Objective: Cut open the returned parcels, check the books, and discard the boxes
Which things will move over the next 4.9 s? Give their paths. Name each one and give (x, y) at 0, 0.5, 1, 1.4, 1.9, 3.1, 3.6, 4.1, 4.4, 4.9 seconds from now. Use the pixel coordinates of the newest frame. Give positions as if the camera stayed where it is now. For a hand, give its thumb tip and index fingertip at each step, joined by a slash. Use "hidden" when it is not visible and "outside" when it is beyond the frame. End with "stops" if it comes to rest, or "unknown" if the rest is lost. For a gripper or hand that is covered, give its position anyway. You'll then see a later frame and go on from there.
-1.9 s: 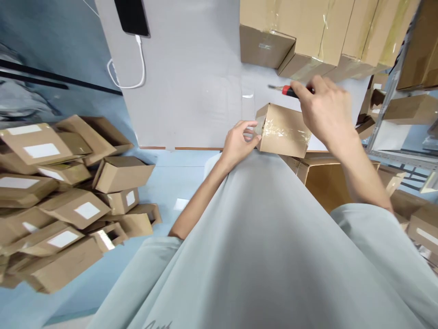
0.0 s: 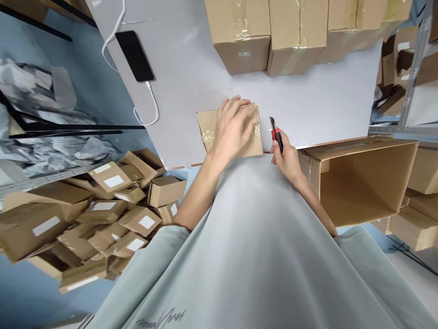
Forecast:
small taped cardboard box: (229, 133) (231, 132) (232, 132) (234, 131) (228, 132) (255, 122) (251, 122) stops
red and black utility knife: (276, 135) (266, 137) (265, 135) (265, 143) (273, 154) (288, 115) (236, 134) (230, 128) (229, 125) (287, 118)
left hand: (258, 122)/(254, 107) (262, 121)/(260, 107) (260, 115)/(261, 106) (259, 122)/(265, 106) (246, 124)/(252, 109) (230, 135)/(224, 122) (230, 138)/(224, 119) (230, 139)/(225, 118) (230, 137)/(224, 118) (225, 136)/(220, 118)
right hand: (273, 140)/(272, 129) (264, 142)/(268, 127) (258, 136)/(268, 124) (258, 143)/(271, 135) (265, 156)/(271, 150) (280, 119)/(285, 123) (234, 139)/(234, 130) (226, 133)/(232, 126) (229, 129)/(229, 125) (285, 124)/(285, 122)

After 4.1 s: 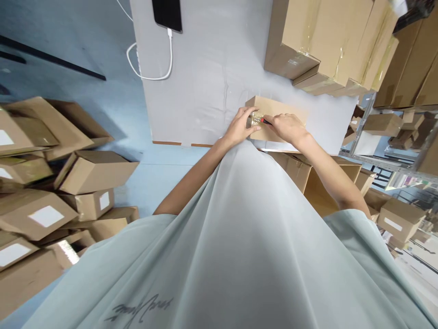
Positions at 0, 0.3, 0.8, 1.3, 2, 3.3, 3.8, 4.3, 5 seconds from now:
small taped cardboard box: (276, 120) (277, 120) (279, 120) (260, 120) hidden (291, 121) (292, 123) (290, 122) (295, 121)
red and black utility knife: (268, 121) (270, 118) (311, 127) (314, 128) hidden (281, 126) (281, 135) (306, 134) (337, 133)
left hand: (259, 130)/(259, 110) (262, 128)/(258, 110) (264, 126)/(254, 108) (243, 122)/(229, 106) unknown
right hand: (267, 124)/(266, 119) (269, 121)/(263, 118) (303, 130)/(300, 129) (298, 123)/(300, 130) unknown

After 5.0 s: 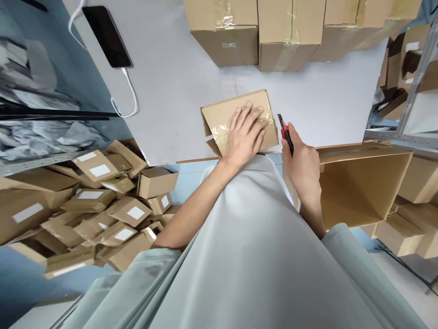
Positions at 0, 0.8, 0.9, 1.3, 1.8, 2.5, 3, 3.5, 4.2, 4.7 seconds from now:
small taped cardboard box: (240, 123) (216, 121) (215, 127) (222, 131) (229, 128) (182, 139) (156, 144) (125, 154) (127, 154) (191, 151)
red and black utility knife: (285, 134) (273, 116) (276, 126) (277, 140) (308, 115) (288, 133) stops
left hand: (269, 131)/(270, 120) (268, 129)/(268, 121) (268, 131)/(269, 124) (265, 129)/(269, 124) (226, 135)/(190, 110) (175, 132)/(172, 125) (180, 123)/(186, 128) (205, 154)/(205, 152) (211, 149)/(215, 141) (223, 146)/(224, 133)
right hand: (283, 141)/(289, 123) (264, 124)/(275, 109) (269, 129)/(277, 119) (276, 149)/(281, 137) (303, 119)/(312, 114) (242, 120)/(247, 121) (256, 122)/(262, 115) (250, 94)/(259, 86) (234, 104)/(239, 76) (237, 144)/(234, 133)

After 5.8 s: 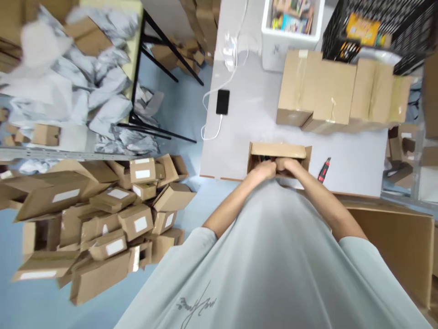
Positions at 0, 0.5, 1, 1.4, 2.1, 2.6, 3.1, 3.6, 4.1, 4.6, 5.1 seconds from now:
pink book with a tree picture: hidden hidden hidden (288, 157) (296, 132) (292, 140) (290, 133) (282, 131) (290, 121) (285, 121) (293, 118)

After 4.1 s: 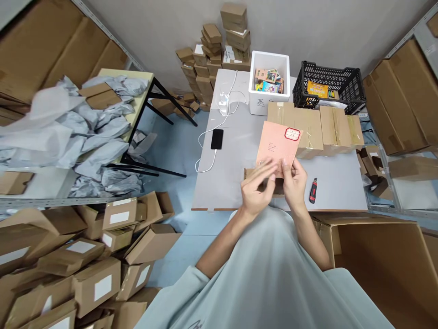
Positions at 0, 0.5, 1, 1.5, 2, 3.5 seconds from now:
pink book with a tree picture: (277, 150) (273, 151) (279, 148) (269, 136) (281, 130) (274, 149)
left hand: (275, 174)/(277, 163) (265, 158)/(267, 167) (269, 162)/(263, 147) (263, 144)/(263, 146) (267, 143)/(262, 132) (264, 152)/(260, 139)
right hand: (281, 160)/(276, 161) (283, 160)/(285, 147) (284, 154)/(278, 157) (283, 149)/(283, 137) (283, 135)/(277, 135) (286, 151)/(287, 136)

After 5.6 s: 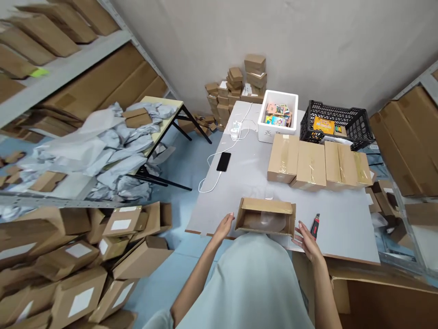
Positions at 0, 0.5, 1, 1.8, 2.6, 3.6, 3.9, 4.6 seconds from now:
small taped cardboard box: (266, 218) (253, 224) (144, 276) outside outside hidden hidden hidden
right hand: (299, 223)/(296, 221) (283, 219)/(277, 217) (190, 251)/(196, 244) outside outside outside outside (305, 275)/(309, 260)

